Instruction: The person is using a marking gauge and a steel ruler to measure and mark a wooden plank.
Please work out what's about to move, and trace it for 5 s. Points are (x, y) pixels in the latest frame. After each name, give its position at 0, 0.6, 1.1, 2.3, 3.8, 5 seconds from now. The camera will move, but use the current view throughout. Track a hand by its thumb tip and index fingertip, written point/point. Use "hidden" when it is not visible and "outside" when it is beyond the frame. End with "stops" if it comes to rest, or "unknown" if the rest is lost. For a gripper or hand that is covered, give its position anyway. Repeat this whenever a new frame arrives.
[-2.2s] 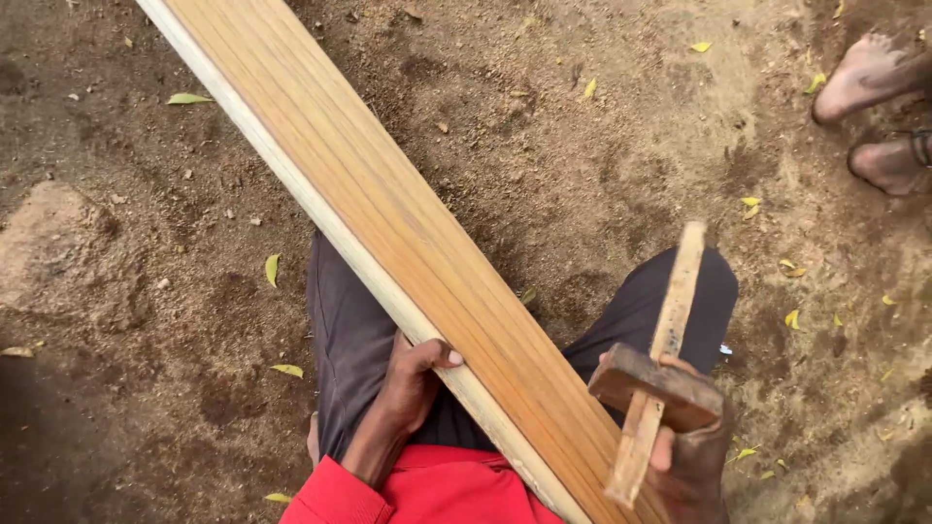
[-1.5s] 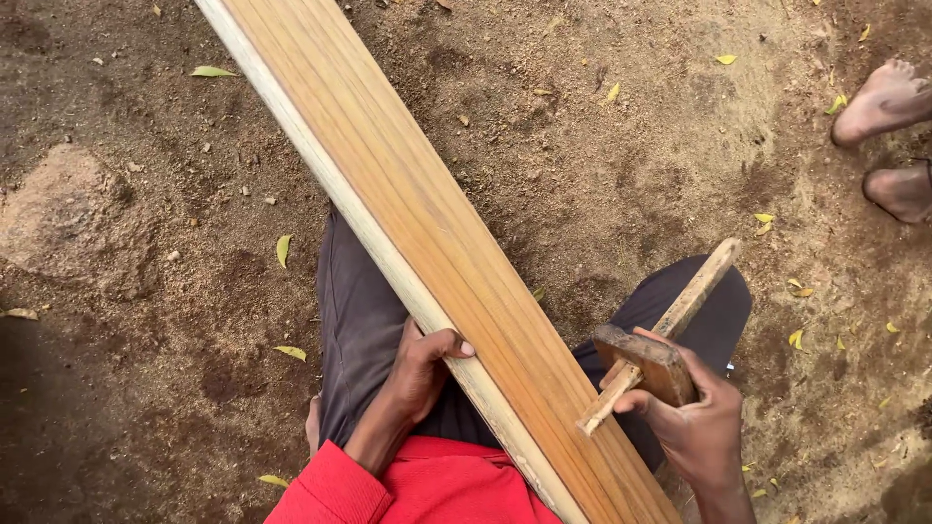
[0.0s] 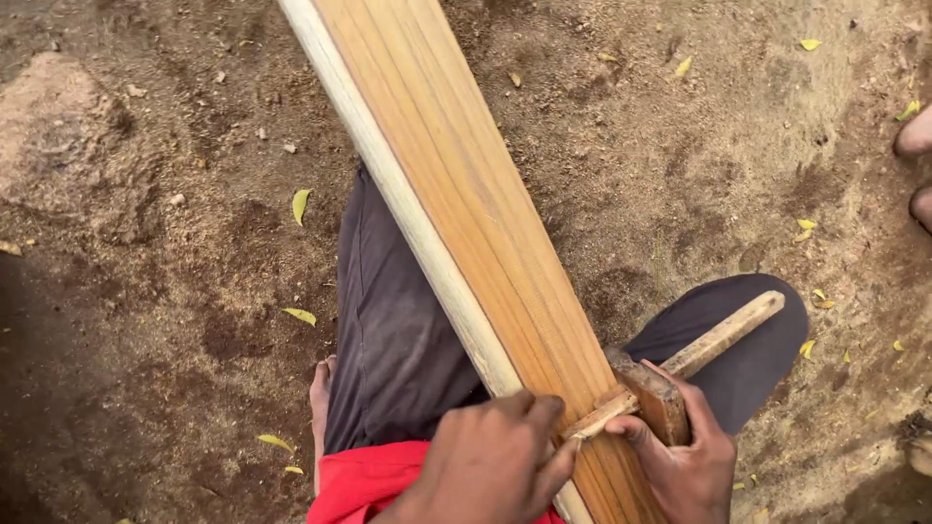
long wooden plank: (459, 233) (454, 235) (445, 230) (439, 231) (454, 256) (431, 214)
wooden marking gauge: (658, 386) (652, 391) (657, 392) (643, 376) (645, 389) (724, 382)
left hand: (568, 444)/(545, 416) (574, 460)/(544, 430) (576, 468)/(547, 435) (568, 445)/(551, 437) (504, 373)/(440, 337) (495, 336)/(484, 326)
right hand: (612, 412)/(649, 367) (606, 422)/(643, 376) (618, 430)/(657, 387) (592, 407)/(622, 374) (586, 428)/(629, 378) (683, 417)/(717, 386)

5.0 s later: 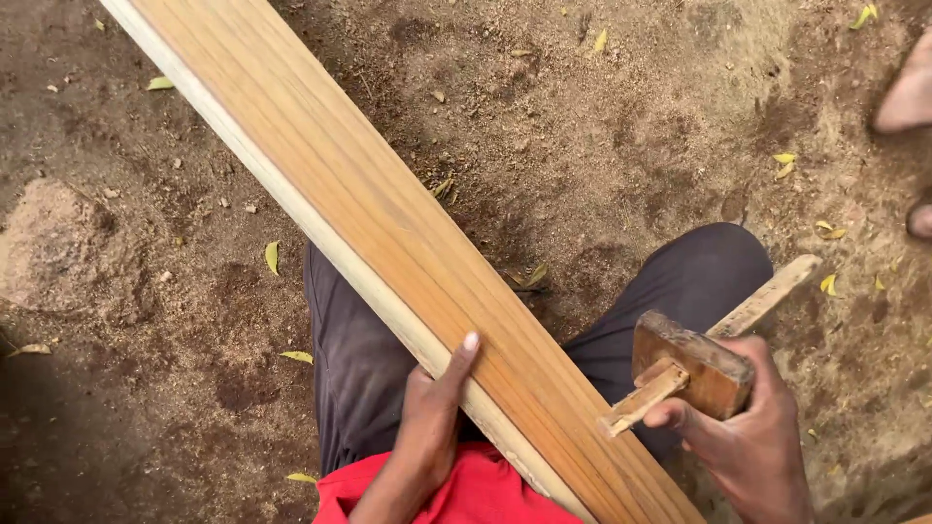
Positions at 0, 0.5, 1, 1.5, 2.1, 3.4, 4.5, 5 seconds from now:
long wooden plank: (386, 240) (379, 259) (368, 262) (366, 256) (388, 253) (392, 262) (405, 261) (391, 286)
wooden marking gauge: (696, 360) (751, 399) (720, 394) (637, 381) (610, 359) (632, 385) (634, 336) (663, 328)
left hand: (460, 346)/(460, 338) (460, 393)/(481, 344) (446, 402)/(480, 351) (458, 392)/(480, 347) (465, 384)/(470, 323) (458, 380)/(462, 326) (440, 338)/(456, 323) (453, 352)/(439, 326)
right hand: (654, 402)/(695, 365) (701, 433)/(743, 381) (671, 436)/(719, 379) (583, 437)/(618, 363) (557, 409)/(601, 362) (576, 435)/(619, 392) (588, 379)/(629, 336) (618, 377)/(659, 324)

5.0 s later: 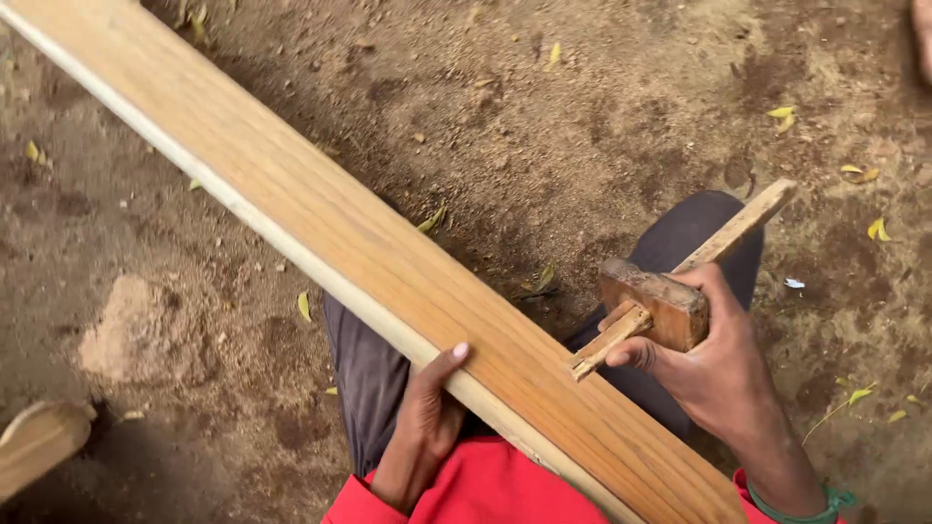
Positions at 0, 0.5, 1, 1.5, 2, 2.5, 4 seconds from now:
long wooden plank: (400, 291) (403, 298) (402, 290) (397, 276) (400, 262) (409, 266) (400, 239)
wooden marking gauge: (660, 298) (692, 314) (646, 302) (618, 347) (570, 304) (572, 302) (548, 191)
left hand: (461, 347)/(455, 326) (455, 370)/(473, 343) (469, 372)/(485, 337) (476, 366)/(486, 330) (443, 333)/(467, 310) (441, 331)/(477, 318) (437, 284)/(470, 273)
right hand: (614, 353)/(659, 296) (642, 374)/(688, 314) (589, 357)/(637, 295) (557, 401)/(601, 337) (521, 351)/(566, 301) (521, 354)/(571, 302) (503, 245)/(544, 208)

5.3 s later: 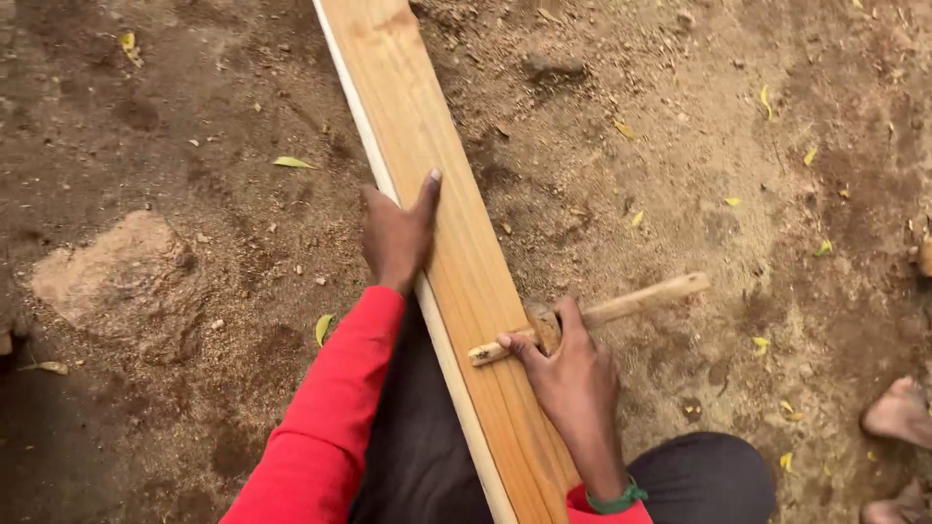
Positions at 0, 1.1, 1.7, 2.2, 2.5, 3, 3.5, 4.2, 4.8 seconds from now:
long wooden plank: (466, 262) (460, 246) (467, 255) (471, 256) (472, 254) (470, 248) (465, 245) (418, 278) (421, 276)
wooden marking gauge: (561, 323) (543, 290) (543, 272) (571, 333) (550, 272) (570, 325) (580, 354) (595, 342) (550, 345)
left hand: (439, 175)/(386, 188) (429, 183)/(395, 189) (436, 176)/(397, 182) (435, 173)/(397, 181) (438, 173)/(397, 181) (434, 173)/(395, 180) (432, 171)/(393, 180) (381, 187)/(370, 202) (387, 180)/(374, 196)
right hand: (499, 334)/(550, 321) (488, 297)/(540, 286) (489, 281)/(543, 268) (515, 342)/(565, 331) (497, 282)/(549, 266) (517, 336)/(564, 323) (522, 362)/(575, 356) (554, 357)/(588, 340) (508, 361)/(545, 335)

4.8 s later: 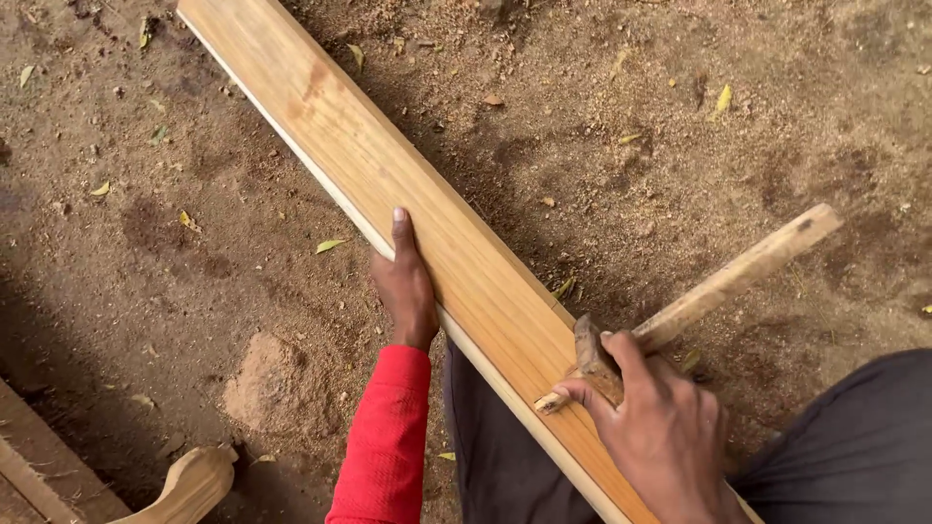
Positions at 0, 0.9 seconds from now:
wooden marking gauge: (619, 354) (597, 328)
right hand: (565, 383)/(612, 340) (548, 354)/(594, 330)

